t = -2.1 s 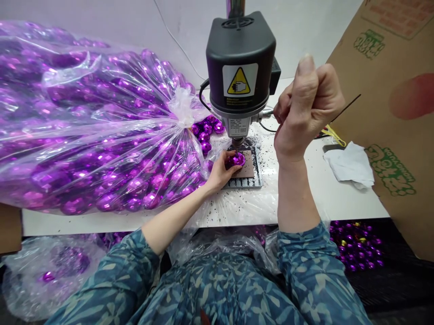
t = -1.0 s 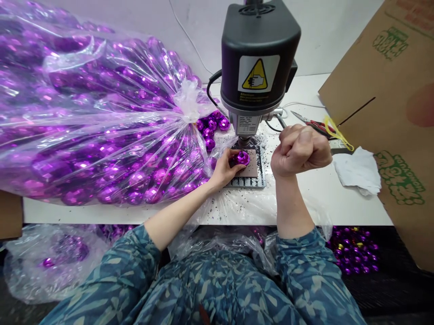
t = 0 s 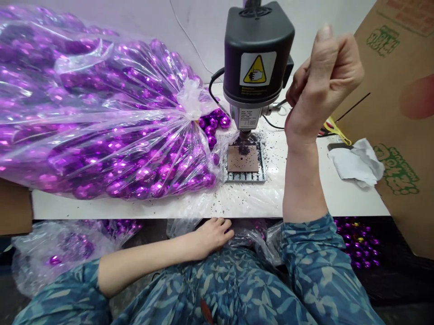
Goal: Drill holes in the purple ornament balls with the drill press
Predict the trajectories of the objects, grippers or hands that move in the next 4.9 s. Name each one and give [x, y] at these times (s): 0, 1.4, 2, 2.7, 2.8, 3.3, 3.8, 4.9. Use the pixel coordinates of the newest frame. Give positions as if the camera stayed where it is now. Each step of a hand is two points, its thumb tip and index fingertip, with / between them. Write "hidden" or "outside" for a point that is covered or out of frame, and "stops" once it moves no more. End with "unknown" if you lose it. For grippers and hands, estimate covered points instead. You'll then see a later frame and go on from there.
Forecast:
drill press feed lever: [281, 104] [284, 104] [286, 104] [282, 108] [282, 109] [281, 113] [282, 105] [283, 103]
purple ornament ball: hidden [234, 152] [242, 153] [244, 155] [244, 155] [244, 154] [242, 158] hidden
left hand: [226, 245]/[233, 242] [233, 146]/[230, 142] [243, 159]/[239, 147] [247, 160]/[239, 150] [247, 160]/[239, 150] [247, 160]/[239, 150] [246, 165]/[238, 156] [215, 145]/[216, 132]
right hand: [328, 25]/[316, 76] [345, 38]/[313, 89] [340, 39]/[313, 92] [326, 75]/[304, 120] [322, 87]/[302, 127] [304, 119]/[295, 142] [339, 38]/[311, 90] [337, 39]/[311, 89]

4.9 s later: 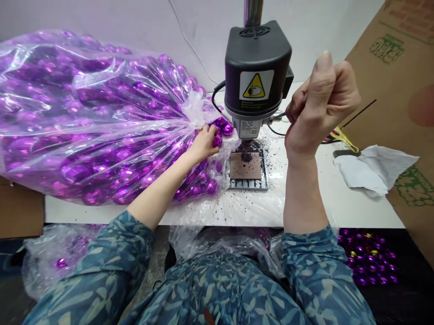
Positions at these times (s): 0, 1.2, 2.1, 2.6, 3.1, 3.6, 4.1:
purple ornament ball: [216, 141] [246, 161] [246, 160] [243, 163] hidden hidden hidden
purple ornament ball: hidden [215, 144] [215, 144] [215, 144] [215, 144] [217, 140] [232, 161]
left hand: [218, 152]/[218, 139] [248, 168]/[243, 156] [249, 167]/[243, 156] [248, 169]/[240, 159] [221, 246]/[231, 245] [222, 145]/[224, 139] [227, 151]/[230, 150]
right hand: [330, 57]/[310, 101] [341, 61]/[310, 102] [303, 130]/[295, 151] [332, 43]/[313, 103] [331, 42]/[313, 97] [332, 54]/[313, 100] [330, 61]/[311, 105]

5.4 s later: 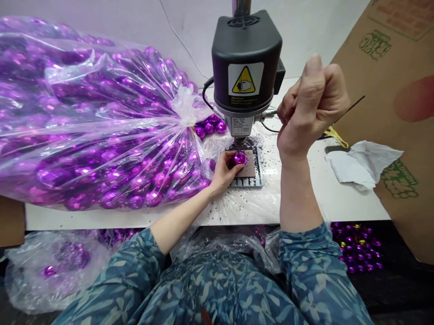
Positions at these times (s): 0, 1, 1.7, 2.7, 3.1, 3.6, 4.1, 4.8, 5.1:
drill press feed lever: [273, 113] [272, 122] [272, 113] [272, 112] [272, 111] [274, 113] [275, 113] [273, 113] [271, 117]
purple ornament ball: [240, 159] [240, 159] [237, 170] hidden hidden hidden hidden hidden hidden
purple ornament ball: [212, 165] [212, 165] [212, 165] [211, 165] [217, 152] [228, 161] [234, 158] [239, 159] [239, 159]
left hand: [243, 164]/[236, 154] [243, 164]/[235, 155] [243, 175]/[234, 165] [210, 170]/[215, 162] [210, 141]/[220, 140] [227, 154]/[228, 153] [234, 157]/[230, 152] [244, 163]/[236, 154] [244, 163]/[236, 154]
right hand: [325, 61]/[301, 103] [294, 129]/[285, 149] [319, 19]/[308, 82] [319, 39]/[303, 89] [329, 46]/[305, 92] [335, 46]/[305, 96] [321, 46]/[303, 97] [326, 58]/[303, 104] [310, 101]/[296, 134]

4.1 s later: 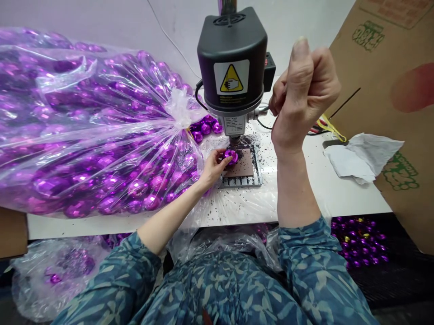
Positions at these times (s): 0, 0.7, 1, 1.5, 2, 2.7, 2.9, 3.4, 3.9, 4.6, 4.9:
drill press feed lever: [265, 109] [263, 110] [262, 114] [264, 118] [261, 112] [262, 106] [261, 107] [264, 107] stops
purple ornament ball: hidden hidden hidden hidden hidden hidden hidden hidden [218, 152] [220, 158] [228, 159]
left hand: [232, 156]/[227, 151] [242, 161]/[233, 153] [242, 162]/[233, 153] [242, 162]/[233, 153] [242, 161]/[233, 153] [222, 210]/[231, 211] [207, 143]/[213, 139] [201, 141]/[206, 139] [211, 144]/[216, 143] [223, 155]/[220, 152] [233, 161]/[228, 154]
right hand: [303, 38]/[292, 92] [309, 50]/[293, 99] [298, 95]/[288, 130] [287, 121]/[285, 144] [297, 85]/[290, 128] [309, 31]/[293, 97] [305, 41]/[292, 99] [308, 49]/[293, 102] [304, 55]/[290, 102] [303, 61]/[288, 105] [306, 64]/[289, 105]

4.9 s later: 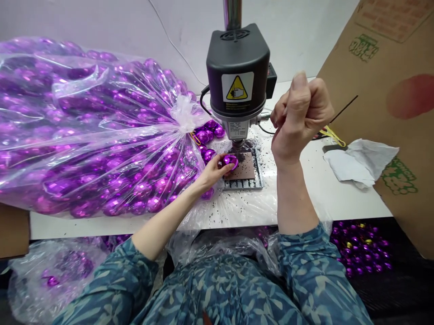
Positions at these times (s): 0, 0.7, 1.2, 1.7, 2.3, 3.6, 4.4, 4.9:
purple ornament ball: [230, 162] [238, 162] [239, 161] [238, 161] [236, 221] hidden hidden hidden
purple ornament ball: hidden hidden hidden hidden hidden [227, 159] [238, 162] [238, 161]
left hand: [235, 164]/[230, 157] [244, 167]/[238, 154] [244, 167]/[237, 155] [244, 167]/[237, 155] [240, 231]/[241, 216] [228, 157]/[222, 151] [242, 167]/[234, 158] [243, 167]/[230, 161]
right hand: [306, 77]/[289, 112] [301, 79]/[291, 118] [294, 110]/[287, 139] [283, 136]/[284, 153] [293, 68]/[293, 96] [304, 70]/[293, 105] [305, 71]/[290, 108] [309, 80]/[291, 117]

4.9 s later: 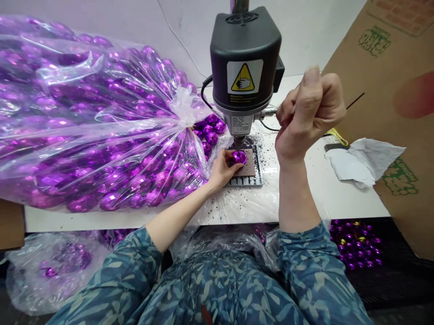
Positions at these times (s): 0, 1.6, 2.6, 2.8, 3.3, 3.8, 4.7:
purple ornament ball: hidden hidden [222, 158] [230, 164] [235, 153] [239, 158] [240, 158]
left hand: [244, 164]/[231, 158] [227, 257]/[238, 248] [224, 159]/[222, 147] [233, 163]/[223, 158] [237, 156]/[232, 147] [243, 165]/[236, 154] [244, 164]/[235, 154]
right hand: [327, 69]/[300, 112] [316, 36]/[307, 87] [320, 37]/[302, 87] [325, 40]/[304, 89] [324, 44]/[303, 94] [332, 53]/[304, 97] [297, 122]/[287, 146]

